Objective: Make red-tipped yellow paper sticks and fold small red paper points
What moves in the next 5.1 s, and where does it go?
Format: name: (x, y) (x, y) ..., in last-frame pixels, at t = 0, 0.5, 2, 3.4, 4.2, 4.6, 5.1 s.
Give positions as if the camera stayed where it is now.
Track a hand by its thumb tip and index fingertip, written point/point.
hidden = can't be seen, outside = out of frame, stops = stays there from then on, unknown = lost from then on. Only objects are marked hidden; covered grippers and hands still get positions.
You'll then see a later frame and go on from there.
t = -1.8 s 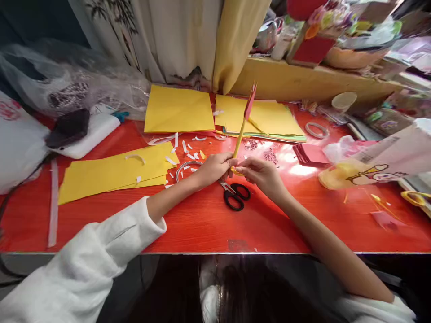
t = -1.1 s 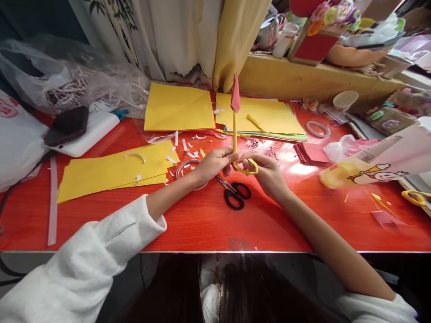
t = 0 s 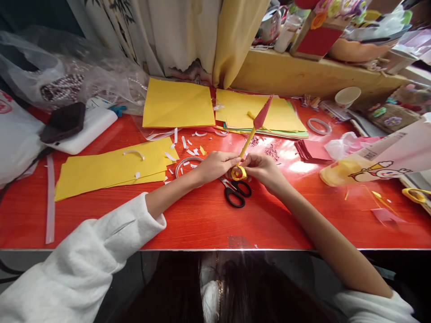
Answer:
red-tipped yellow paper stick: (249, 141) (245, 144) (270, 129) (247, 138) (254, 139) (255, 141) (280, 139)
left hand: (241, 160)/(241, 168) (240, 167)/(242, 165) (238, 148)/(239, 136) (242, 156)/(242, 154) (242, 156)/(249, 155) (243, 156)/(248, 157) (246, 162)/(239, 160)
right hand: (235, 169)/(244, 170) (236, 166)/(247, 167) (261, 145)/(253, 149) (240, 160)/(238, 166) (243, 160)/(237, 164) (239, 162)/(235, 167) (273, 135)/(266, 144)

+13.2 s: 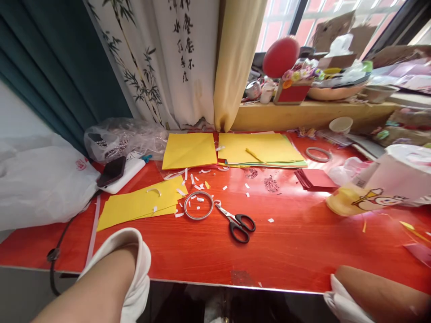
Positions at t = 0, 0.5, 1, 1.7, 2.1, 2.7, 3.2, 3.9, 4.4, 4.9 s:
red-tipped yellow paper stick: hidden (250, 153) (246, 165) (246, 167) (245, 169) (226, 168) (221, 172) (212, 171) (208, 172) (206, 166)

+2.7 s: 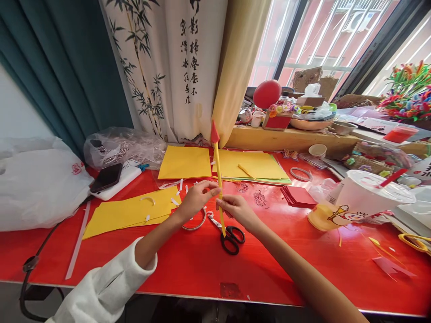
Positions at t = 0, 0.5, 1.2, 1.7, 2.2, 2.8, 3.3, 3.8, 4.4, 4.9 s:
red-tipped yellow paper stick: (220, 179) (215, 183) (207, 182) (203, 183) (202, 177) (204, 178) (203, 177) (209, 175) (221, 177) (223, 181)
left hand: (219, 188)/(220, 191) (221, 191)/(215, 197) (217, 188)/(215, 198) (215, 185)/(214, 195) (217, 189)/(215, 197) (219, 190)/(215, 200) (218, 188)/(212, 198) (217, 186)/(223, 195) (221, 194)/(226, 195) (224, 206)/(227, 201)
right hand: (216, 198)/(221, 210) (211, 203)/(219, 215) (212, 201)/(210, 212) (214, 199)/(210, 206) (212, 206)/(212, 213) (214, 204)/(218, 215) (219, 200)/(210, 202) (217, 202)/(215, 205) (217, 201)/(219, 207) (218, 203)/(222, 209)

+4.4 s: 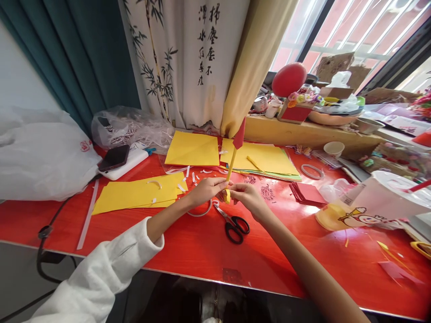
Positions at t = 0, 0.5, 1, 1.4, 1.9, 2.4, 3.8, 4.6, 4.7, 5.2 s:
red-tipped yellow paper stick: (231, 167) (233, 171) (227, 170) (230, 168) (226, 166) (231, 167) (237, 160) (226, 158) (229, 158) (225, 158)
left hand: (230, 184)/(234, 186) (232, 196)/(235, 191) (230, 189)/(233, 191) (228, 187)/(233, 193) (230, 185)/(233, 190) (230, 183)/(234, 189) (228, 176)/(229, 175) (226, 173)/(228, 175) (228, 176)/(231, 176) (229, 178)/(228, 181)
right hand: (226, 191)/(226, 196) (226, 193)/(229, 199) (225, 194)/(227, 195) (226, 196)/(225, 203) (224, 192)/(225, 203) (224, 197)/(226, 206) (229, 183)/(228, 187) (234, 179)/(228, 183) (236, 178)/(228, 180) (230, 183)/(224, 182)

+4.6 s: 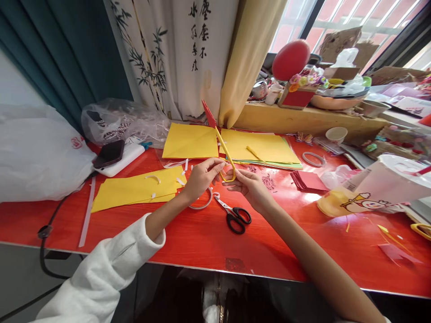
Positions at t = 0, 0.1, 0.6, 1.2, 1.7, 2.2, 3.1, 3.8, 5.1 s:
left hand: (225, 164)/(228, 166) (228, 167)/(230, 167) (228, 169)/(228, 173) (229, 171)/(225, 173) (230, 171)/(230, 170) (232, 176)/(231, 175) (232, 181)/(233, 171) (224, 164)/(227, 164) (227, 169)/(227, 163)
right hand: (234, 170)/(228, 174) (235, 169)/(228, 171) (230, 174)/(223, 174) (225, 178)/(219, 179) (226, 178)/(221, 180) (227, 181)/(225, 186) (228, 179)/(225, 185) (228, 178)/(222, 178) (230, 176)/(228, 182)

